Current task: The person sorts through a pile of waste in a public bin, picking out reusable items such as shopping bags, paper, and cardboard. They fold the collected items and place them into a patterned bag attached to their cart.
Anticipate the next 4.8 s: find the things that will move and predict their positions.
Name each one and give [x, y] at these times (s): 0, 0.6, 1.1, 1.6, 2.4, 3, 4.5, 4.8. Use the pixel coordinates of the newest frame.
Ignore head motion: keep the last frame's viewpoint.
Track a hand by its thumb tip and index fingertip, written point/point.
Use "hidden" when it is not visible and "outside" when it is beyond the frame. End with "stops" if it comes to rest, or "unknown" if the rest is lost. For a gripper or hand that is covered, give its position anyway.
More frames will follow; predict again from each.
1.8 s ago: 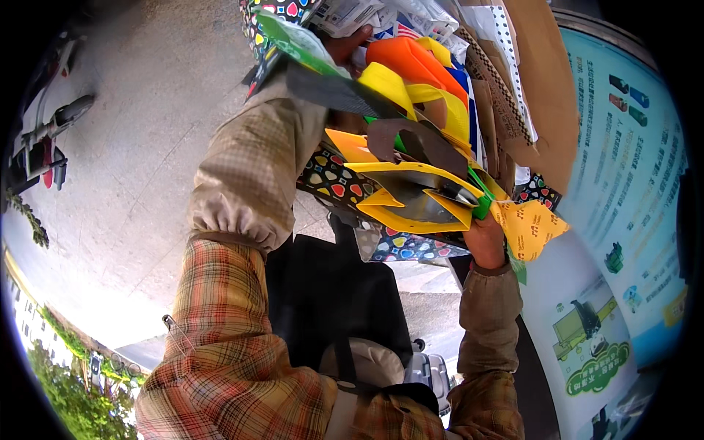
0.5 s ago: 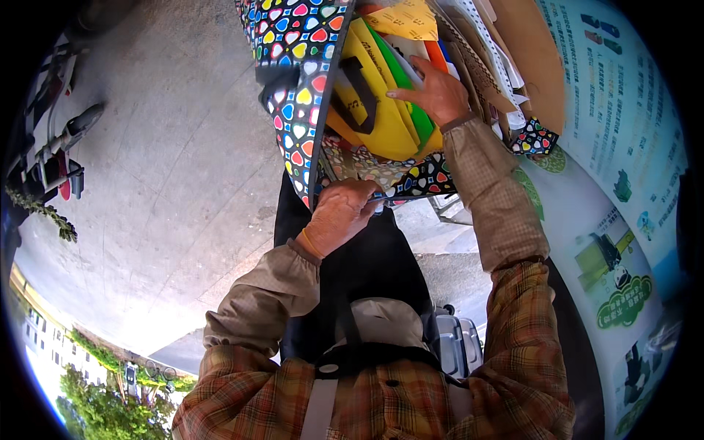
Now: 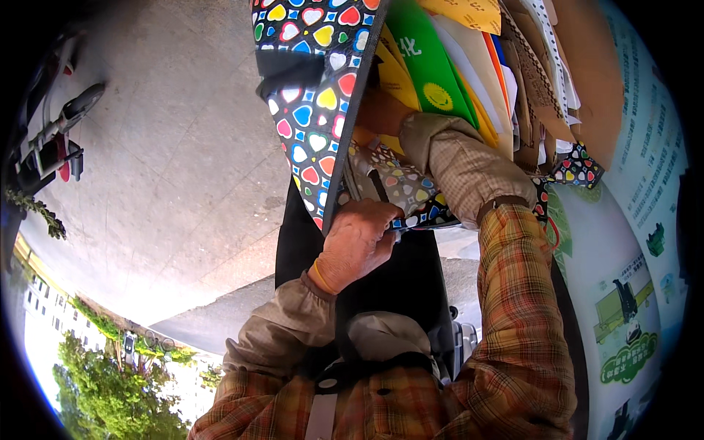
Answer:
bundle of yellow and green shopping bags: [431, 71] [488, 81] [457, 88] [436, 85] hidden hidden hidden hidden
large heart-patterned bag: [368, 110] [372, 149] outside stops
small dark blade: hidden hidden [407, 91] hidden hidden outside hidden hidden
left hand: [388, 234]/[399, 216] [396, 274]/[412, 251] [355, 323]/[356, 301] [352, 329]/[347, 320] [395, 375]/[390, 371] [399, 421]/[396, 426] [358, 434]/[348, 439] [370, 429]/[367, 429]
right hand: [355, 113]/[339, 99] [431, 95]/[423, 82] [419, 142]/[409, 130] [492, 147]/[485, 139] [329, 318]/[332, 311] outside [394, 406]/[389, 408] [396, 412]/[392, 411]

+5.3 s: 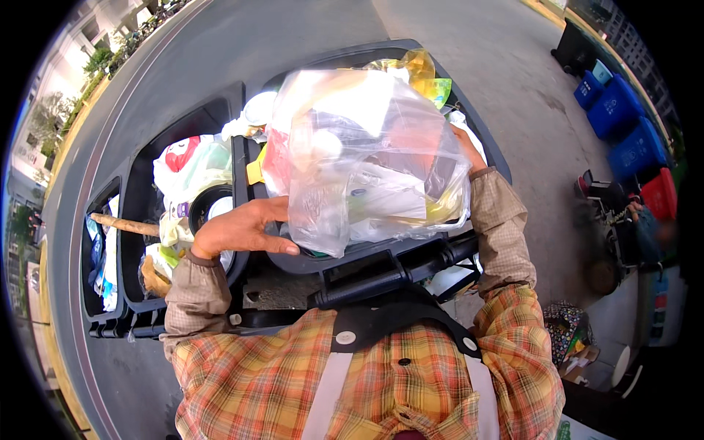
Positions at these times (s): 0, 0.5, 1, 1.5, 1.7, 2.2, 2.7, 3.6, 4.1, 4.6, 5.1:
clear plastic trash bag: [368, 157] [358, 167] [361, 80] [366, 83] [383, 74] [362, 84] [366, 83] [370, 82] [374, 68] [361, 82] [364, 75]
copper-brown and white cardboard box: [368, 121] [377, 147] [400, 64] [404, 65] [404, 65] [404, 65] [404, 65] [404, 65] [404, 65] [390, 83] [400, 58]
left hand: [286, 227]/[297, 207] [288, 97]/[297, 110] [268, 33]/[279, 42] [287, 92]/[286, 94] [349, 60]/[353, 51] [313, 104]/[305, 100] [352, 90]/[344, 93] [286, 84]/[287, 100] [338, 76]/[344, 64] [369, 126]/[372, 113] [393, 92]/[395, 48]
right hand: [438, 131]/[430, 124] [433, 133]/[433, 128] [444, 53]/[447, 48] [422, 83]/[426, 70] [377, 74]/[386, 53] [379, 121]/[381, 118] [400, 101]/[398, 101] [443, 81]/[449, 70] [408, 80]/[400, 72] [415, 76]/[400, 59] [424, 111]/[418, 100]

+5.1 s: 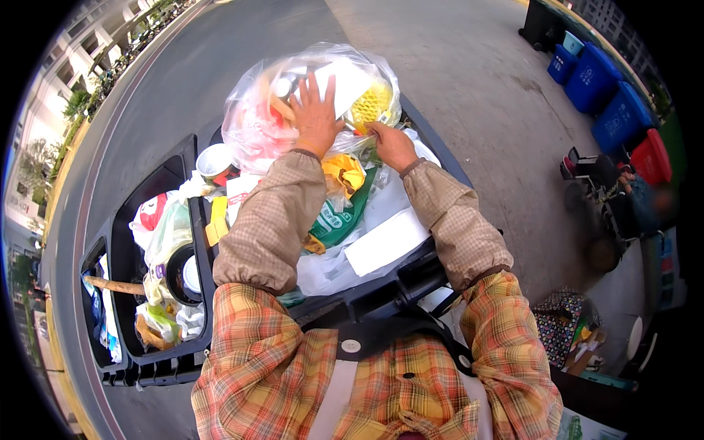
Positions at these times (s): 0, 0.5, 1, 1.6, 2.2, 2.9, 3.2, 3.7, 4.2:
clear plastic trash bag: [313, 104] [337, 95] [319, 120] stops
copper-brown and white cardboard box: [339, 86] [330, 94] [301, 186] [320, 177] [315, 188] [311, 167] [349, 182] [368, 177] [288, 159]
small dark blade: hidden [393, 131] [360, 149] [382, 148] [383, 154] [384, 161] [428, 146] hidden hidden
left hand: [341, 121]/[334, 74] [324, 99]/[311, 57] [273, 230]/[235, 143] [283, 211]/[319, 196] [312, 202]/[292, 185] [297, 188]/[283, 161] [350, 199]/[336, 169] [371, 266]/[380, 261] [364, 266]/[360, 222]
right hand: [378, 135]/[371, 124] [382, 128]/[378, 113] [344, 149]/[343, 159] [362, 169]/[353, 118] [323, 196]/[333, 162] [363, 171]/[367, 172] [407, 133]/[402, 135] [399, 132]/[411, 131] [309, 147]/[307, 146]

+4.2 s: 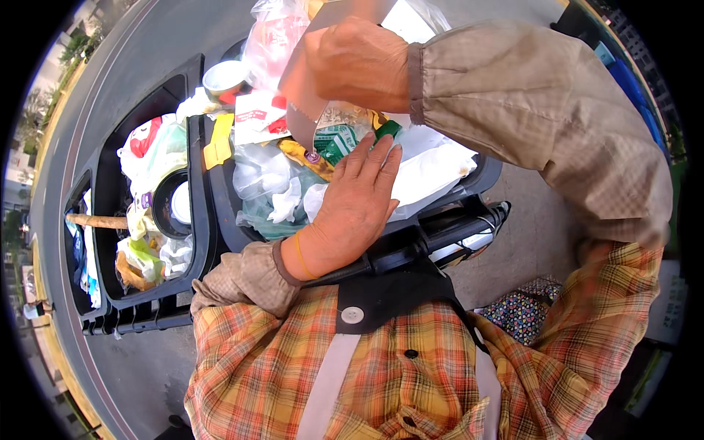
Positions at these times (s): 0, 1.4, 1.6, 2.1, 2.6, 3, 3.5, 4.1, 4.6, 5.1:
copper-brown and white cardboard box: [330, 66] [401, 160] [395, 158] [389, 166] [396, 162] [400, 158] [381, 177] [411, 214] [422, 218] [420, 222]
small dark blade: hidden [448, 112] [445, 115] [437, 123] [430, 131] [429, 125] [428, 115] [459, 122] [478, 173] [468, 176]
left hand: [390, 203]/[398, 152] [403, 115]/[402, 106] [399, 115]/[395, 111] [404, 118]/[401, 112] [394, 130]/[402, 109] [370, 110]/[384, 105] [328, 212]/[390, 92] [381, 274]/[417, 205] [395, 275]/[407, 260] [405, 289]/[405, 264]
right hand: [350, 62]/[349, 60] [449, 122]/[441, 117] [430, 120]/[431, 123] [422, 122]/[428, 117] [435, 134]/[436, 137] [469, 145]/[461, 153] [432, 119]/[415, 123] [462, 126]/[445, 129] [479, 175]/[466, 168] [459, 186]/[453, 175]

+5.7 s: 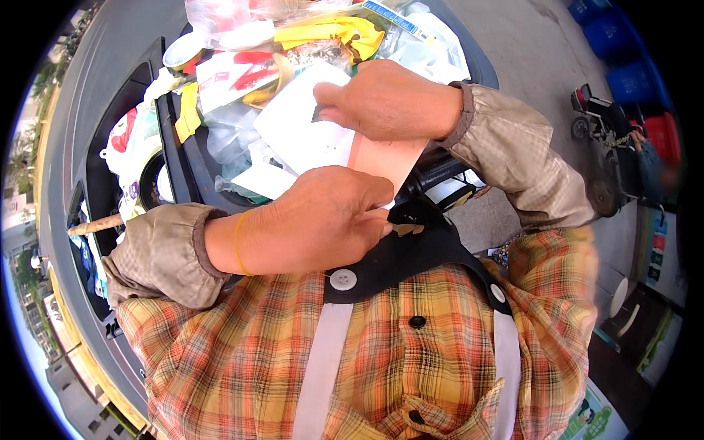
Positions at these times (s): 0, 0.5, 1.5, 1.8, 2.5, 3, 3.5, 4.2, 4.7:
copper-brown and white cardboard box: [341, 143] [318, 119] [358, 84] [366, 101] [349, 88] [311, 106] [327, 100] [308, 108] [303, 114]
small dark blade: [319, 112] [413, 14] hidden hidden [444, 54] [334, 127] [340, 131] [339, 53] [322, 66]
left hand: [371, 223]/[366, 213] [313, 201]/[315, 184] [335, 149]/[384, 123] [338, 147]/[367, 141] [436, 130]/[402, 39] [361, 195]/[359, 163] [360, 77]/[337, 93] outside outside
right hand: [329, 115]/[331, 97] [417, 14]/[411, 29] [509, 38]/[493, 38] [511, 50]/[486, 34] [442, 28]/[427, 39] [340, 126]/[350, 124] [343, 137]/[353, 130] [344, 50]/[340, 62] [323, 66]/[329, 78]

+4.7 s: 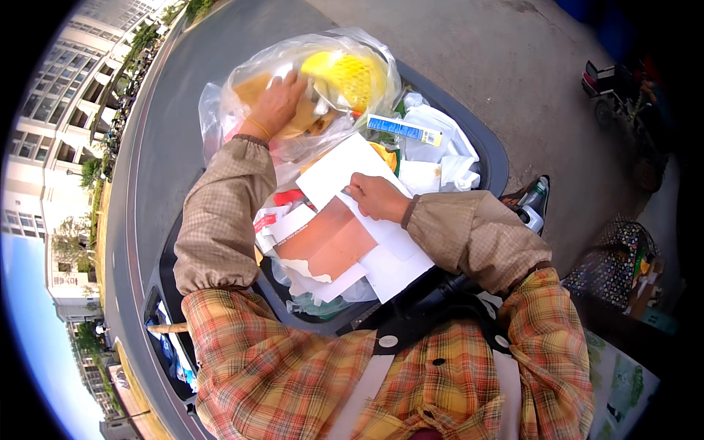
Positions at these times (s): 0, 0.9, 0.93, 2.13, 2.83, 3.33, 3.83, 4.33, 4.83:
clear plastic trash bag: [303, 93] hidden hidden [295, 115] [287, 109] [275, 121] [285, 118] [290, 117] [279, 145]
copper-brown and white cardboard box: [347, 225] [376, 226] stops
small dark blade: [347, 189] hidden hidden hidden hidden [280, 84] hidden hidden hidden
clear plastic bottle with white cap and red label: [319, 99] [331, 287] [364, 304] hidden hidden hidden hidden hidden hidden
red and white carton: [242, 171] [242, 171] [242, 171] [242, 171] [242, 171] [242, 171] [277, 161] [258, 150] [263, 219]
brown paper bag: [269, 101] [269, 101] [269, 101] [269, 101] [284, 89] [295, 83] [281, 103] stops
left hand: [296, 101]/[302, 91] [259, 343]/[244, 313] [293, 360]/[274, 331] [247, 172]/[238, 166] [254, 141]/[242, 135] [229, 158]/[229, 159] [237, 156]/[241, 161] [237, 118]/[235, 122] [246, 195]/[220, 174]
right hand: [347, 190]/[356, 198] [496, 109]/[487, 128] [528, 128]/[516, 142] [378, 188]/[371, 181] [321, 97]/[323, 89] [274, 104]/[284, 106] [278, 142]/[298, 126] [306, 181]/[306, 141] [319, 236]/[312, 220]

